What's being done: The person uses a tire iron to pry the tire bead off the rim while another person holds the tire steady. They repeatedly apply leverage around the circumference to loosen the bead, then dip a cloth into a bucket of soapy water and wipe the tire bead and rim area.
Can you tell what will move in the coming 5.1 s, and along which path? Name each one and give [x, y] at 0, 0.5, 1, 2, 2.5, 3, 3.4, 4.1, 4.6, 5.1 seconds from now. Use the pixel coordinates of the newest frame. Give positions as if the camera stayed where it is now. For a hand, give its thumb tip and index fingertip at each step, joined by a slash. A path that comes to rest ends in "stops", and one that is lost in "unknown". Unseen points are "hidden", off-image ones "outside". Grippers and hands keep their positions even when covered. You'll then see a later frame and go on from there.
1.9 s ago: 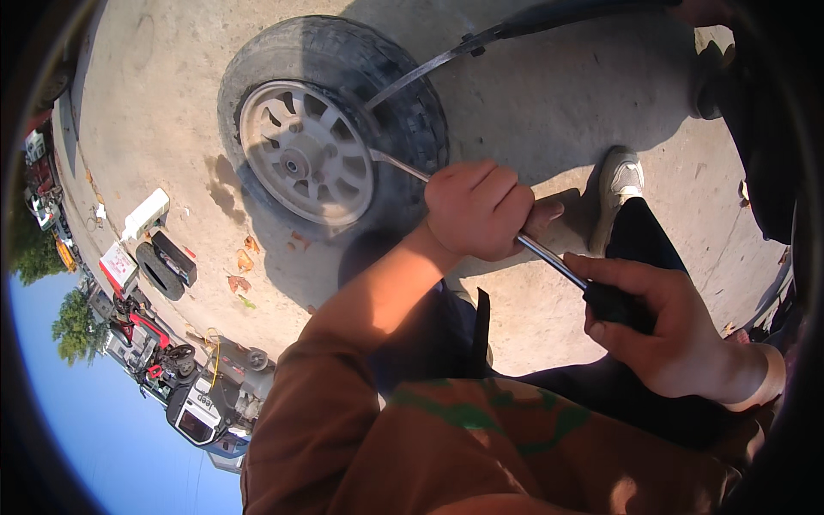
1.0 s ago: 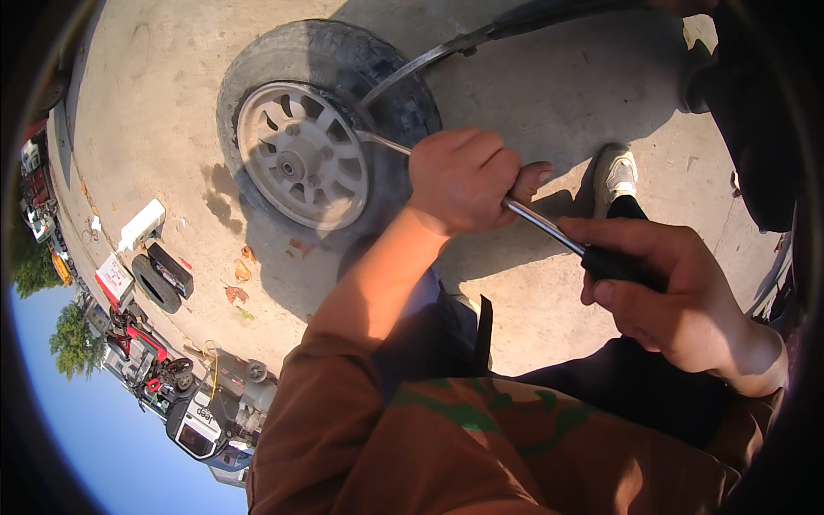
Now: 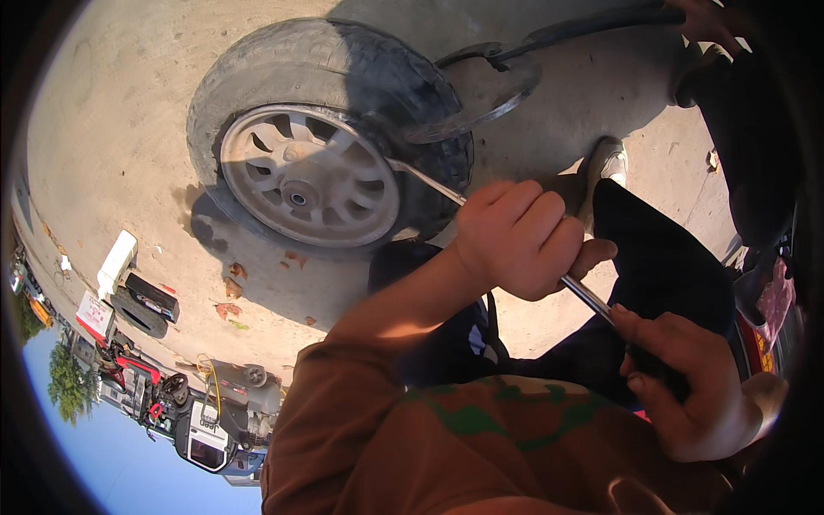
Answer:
tire iron with green and black handle: [541, 260] [551, 258] [528, 249] [498, 260] [489, 261] [500, 270] [514, 226] [503, 247] [525, 212] [550, 165]
left hand: [599, 232]/[542, 243] [589, 282]/[552, 237] [346, 105]/[322, 22] [386, 90]/[338, 43] [375, 73]/[334, 44] [364, 63]/[330, 41] [420, 79]/[373, 53] [423, 85]/[382, 62] [412, 67]/[375, 49] [363, 27]/[340, 21]
right hand: [645, 381]/[625, 314] [652, 370]/[626, 305] [643, 357]/[620, 302] [594, 400]/[582, 340] [582, 414]/[574, 352] [573, 404]/[571, 348] [622, 349]/[609, 297] [618, 372]/[603, 314] [660, 311]/[636, 253] [676, 259]/[659, 221]

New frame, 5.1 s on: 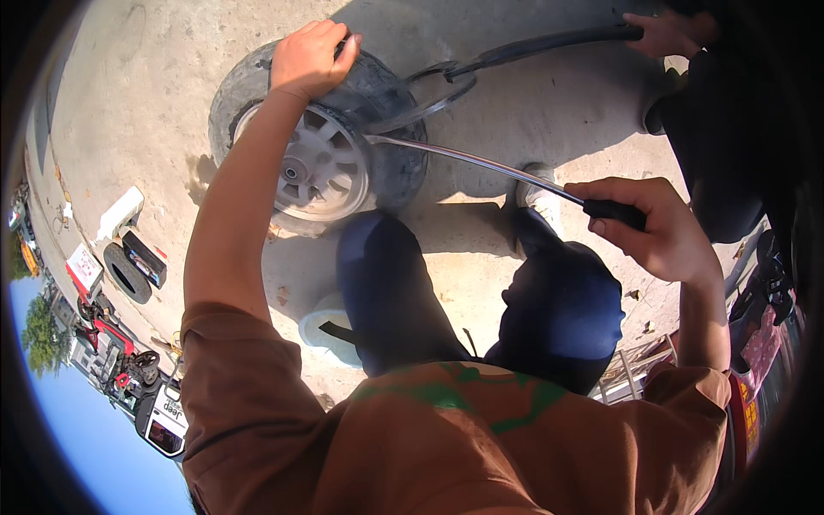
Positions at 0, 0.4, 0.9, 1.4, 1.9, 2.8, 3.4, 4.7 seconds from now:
tire iron with green and black handle: [502, 169] [483, 165] [472, 145] [481, 165] [463, 206] [474, 174] stops
light blue plastic basin: [330, 332] [330, 332] [336, 331] [342, 329] [349, 327] [376, 276] [395, 269] [393, 293]
left hand: [353, 43]/[340, 38] [371, 184]/[355, 169] [348, 272]/[353, 259] [302, 333]/[329, 312] [357, 344]/[364, 340] [394, 321]/[385, 310] [406, 313]/[400, 304] [410, 258]/[404, 259]
right hand: [599, 229]/[575, 190] [572, 221]/[555, 195] [562, 202]/[546, 174] [573, 212]/[564, 196] [494, 204]/[494, 196] [343, 276]/[335, 271] [389, 269]/[404, 263] [401, 230]/[415, 230]

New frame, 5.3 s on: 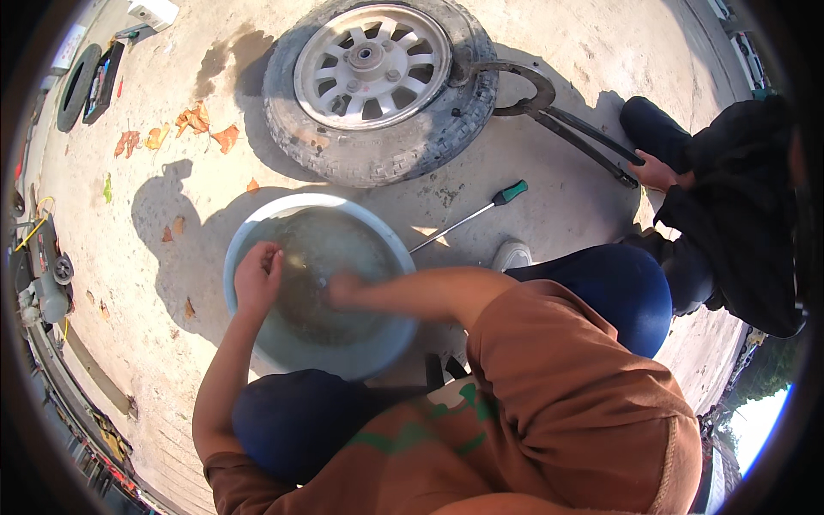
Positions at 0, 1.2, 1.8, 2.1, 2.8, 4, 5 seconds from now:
tire iron with green and black handle: [466, 219] [466, 219] [452, 223] [461, 233] [545, 173] [558, 117] [569, 126]
left hand: [279, 251]/[276, 249] [327, 277]/[313, 271] [372, 143]/[363, 132] [373, 153]/[366, 160] [383, 139]/[376, 156] [382, 135]/[397, 138] [382, 142]/[398, 143]
right hand: [317, 291]/[330, 298] [490, 53]/[473, 73] [505, 207]/[495, 196] [517, 223]/[509, 210] [613, 257]/[621, 225] [606, 182]/[598, 140] [636, 197]/[627, 148]

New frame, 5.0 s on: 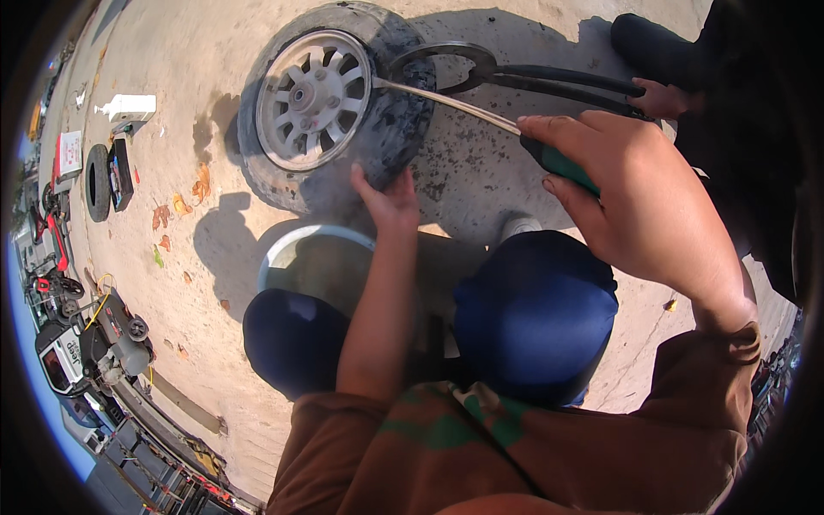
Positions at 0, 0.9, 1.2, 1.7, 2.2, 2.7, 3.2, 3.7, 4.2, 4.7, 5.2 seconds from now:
tire iron with green and black handle: [479, 112] [548, 212] [545, 209] [545, 208] [533, 203] [531, 186] [521, 167] [522, 195] [535, 196] [513, 125] [515, 110]
left hand: [351, 166]/[373, 156] [325, 260]/[341, 263] [294, 212]/[313, 219] [341, 101]/[332, 89] [339, 130]/[332, 112] [365, 136]/[360, 111] [344, 137]/[337, 131] [355, 161]/[392, 178] [352, 157]/[373, 155] [356, 156]/[381, 155] [357, 156]/[381, 154]
right hand: [574, 180]/[538, 122] [597, 253]/[591, 229] [596, 248]/[589, 226] [597, 253]/[590, 229] [608, 257]/[607, 228] [603, 249]/[603, 218] [595, 236]/[596, 206] [586, 259]/[589, 237] [616, 253]/[616, 229] [595, 188]/[594, 156] [591, 170]/[573, 127]

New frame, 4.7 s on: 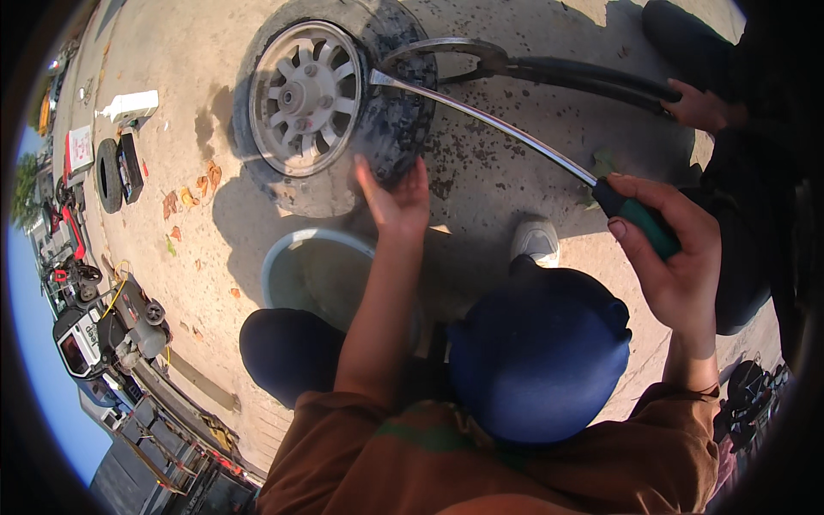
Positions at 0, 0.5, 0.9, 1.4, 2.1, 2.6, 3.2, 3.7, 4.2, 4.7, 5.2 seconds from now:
tire iron with green and black handle: [521, 135] [522, 121] [493, 131] [464, 149] [488, 52] [484, 101] [476, 119] [417, 83] [374, 75] [375, 96] [322, 151]
left hand: [352, 156]/[384, 149] [353, 155]/[383, 148] [360, 154]/[392, 148] [365, 151]/[398, 147] [377, 155]/[404, 152] [370, 157]/[401, 156] [387, 188]/[410, 200] [322, 256]/[344, 258] [360, 93]/[396, 148] [412, 135]/[419, 151] [336, 189]/[324, 216]
right hand: [614, 224]/[617, 186] [610, 207]/[594, 152] [598, 213]/[569, 146] [573, 262]/[543, 193] [648, 88]/[591, 43] [613, 210]/[571, 136] [570, 130]/[519, 136] [439, 85]/[439, 97] [390, 89]/[386, 112] [367, 121]/[356, 128] [249, 202]/[295, 182]

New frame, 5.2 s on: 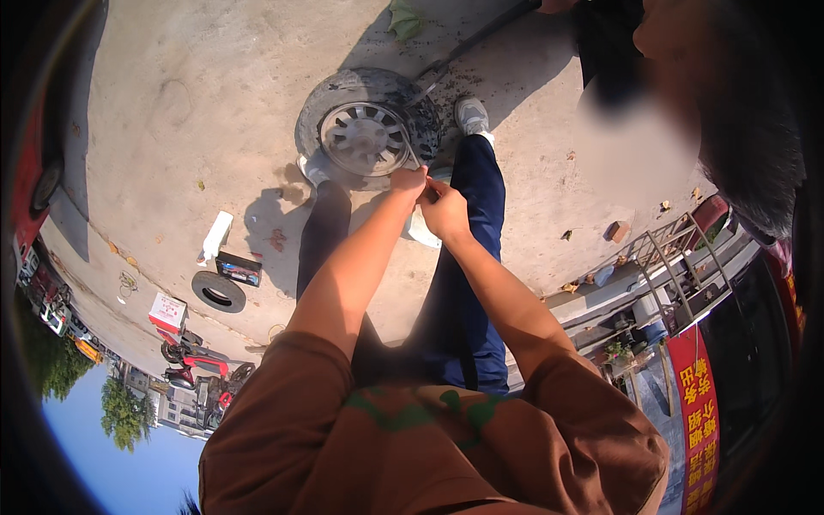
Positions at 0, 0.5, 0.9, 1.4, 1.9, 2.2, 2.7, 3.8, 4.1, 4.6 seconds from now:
tire iron with green and black handle: [415, 160] [431, 139] [413, 141] [404, 156] [427, 146] [427, 125] [410, 153] [426, 156] [420, 164] [403, 167]
left hand: [423, 166]/[427, 179] [439, 135]/[450, 143] [438, 159]/[434, 152] [423, 157]/[424, 166] [441, 146]/[444, 152] [435, 122]/[442, 123] [428, 167]/[427, 176] [439, 166]/[436, 169] [430, 171]/[431, 178] [415, 173]/[414, 178]
right hand: [423, 195]/[425, 178] [449, 173]/[442, 155] [429, 158]/[432, 164] [413, 183]/[413, 178] [445, 163]/[441, 158] [445, 120]/[452, 130] [424, 184]/[429, 181] [432, 158]/[429, 165] [429, 183]/[430, 183] [412, 206]/[418, 198]

